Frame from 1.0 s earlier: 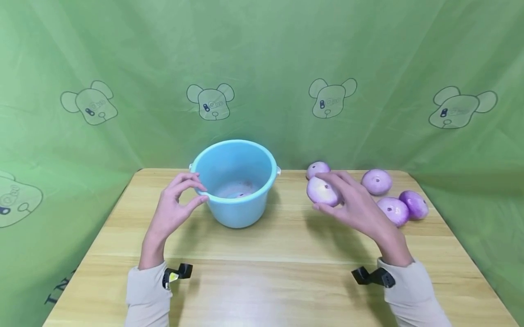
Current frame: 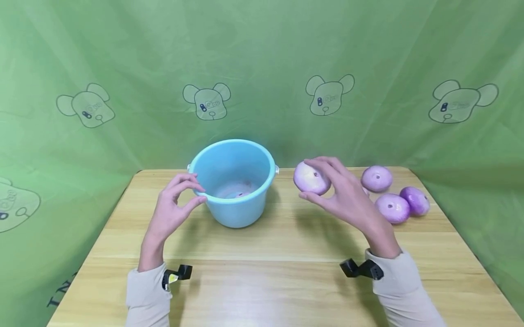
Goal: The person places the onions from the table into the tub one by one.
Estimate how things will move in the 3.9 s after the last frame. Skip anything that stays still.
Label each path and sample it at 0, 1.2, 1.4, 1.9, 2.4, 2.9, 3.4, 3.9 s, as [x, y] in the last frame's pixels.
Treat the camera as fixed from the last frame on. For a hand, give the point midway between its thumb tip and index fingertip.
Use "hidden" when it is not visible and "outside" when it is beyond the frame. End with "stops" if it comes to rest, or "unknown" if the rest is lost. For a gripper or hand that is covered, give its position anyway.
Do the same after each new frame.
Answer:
purple onion: [312, 178] [290, 171] [288, 170] [279, 170] [270, 170] [260, 172] [254, 174] [242, 184]
right hand: [316, 179] [294, 173] [291, 172] [282, 173] [275, 173] [265, 175] [260, 176] [259, 181]

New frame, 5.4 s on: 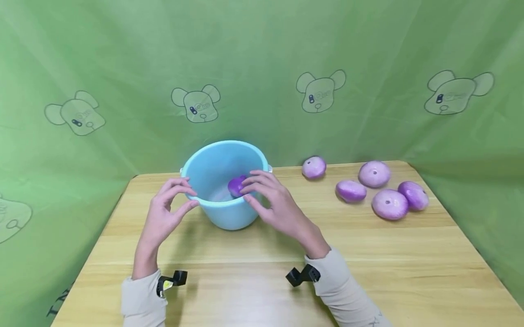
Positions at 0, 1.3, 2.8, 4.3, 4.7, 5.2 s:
right hand: [256, 195] [289, 180] [323, 169] [337, 172] [341, 173] [344, 176]

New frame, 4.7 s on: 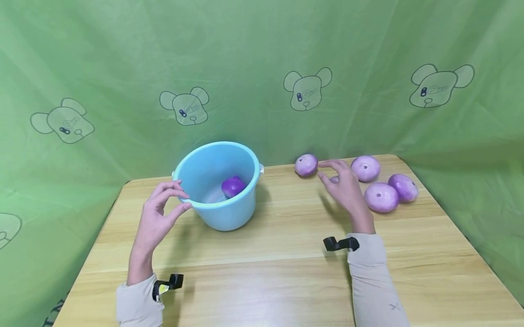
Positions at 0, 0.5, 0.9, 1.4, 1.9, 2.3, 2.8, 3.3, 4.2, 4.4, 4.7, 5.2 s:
purple onion: [337, 182] [337, 182] [337, 182] [337, 182] [341, 185] [340, 184] [340, 184] [340, 184] [332, 180] [329, 179] [328, 176] [324, 174]
right hand: [332, 169] [335, 172] [339, 174] [341, 179] [341, 180] [341, 180] [340, 180] [341, 179] [337, 173] [334, 172] [334, 170] [331, 166]

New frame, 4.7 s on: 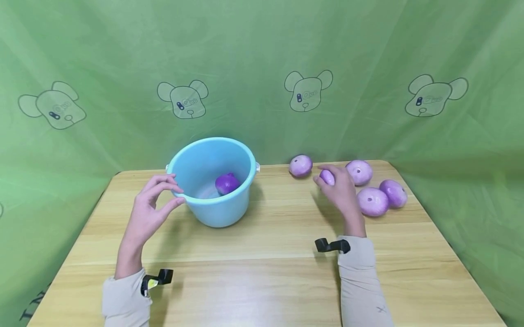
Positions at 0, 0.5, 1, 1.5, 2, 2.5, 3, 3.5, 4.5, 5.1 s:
purple onion: [329, 178] [326, 175] [323, 175] [319, 172] [312, 171] [306, 168] [301, 165] [297, 165] [285, 166] [279, 166]
right hand: [329, 172] [326, 168] [324, 167] [325, 161] [321, 164] [311, 163] [307, 160] [303, 160] [290, 163] [285, 163]

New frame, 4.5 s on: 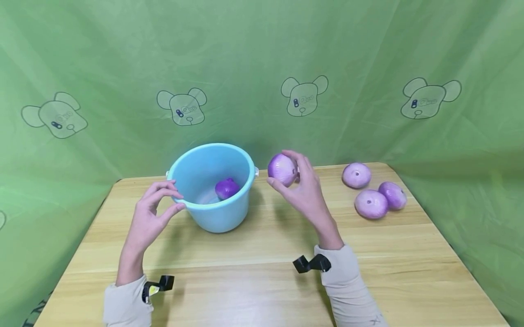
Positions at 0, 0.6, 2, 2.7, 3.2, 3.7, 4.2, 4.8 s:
purple onion: [282, 170] [277, 170] [260, 173] [250, 172] [244, 173] [240, 172] [238, 173] [207, 195]
right hand: [288, 166] [283, 167] [269, 170] [262, 173] [256, 173] [252, 176] stops

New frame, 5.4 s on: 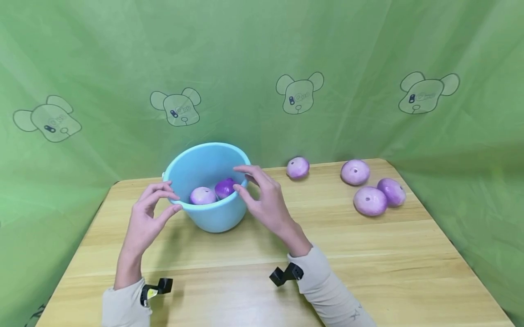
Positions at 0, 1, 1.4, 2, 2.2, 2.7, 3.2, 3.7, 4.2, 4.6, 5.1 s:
right hand: [248, 178] [276, 166] [287, 163] [288, 166] [290, 165] [307, 161] [321, 159] [329, 159] [333, 162] [336, 163] [345, 165]

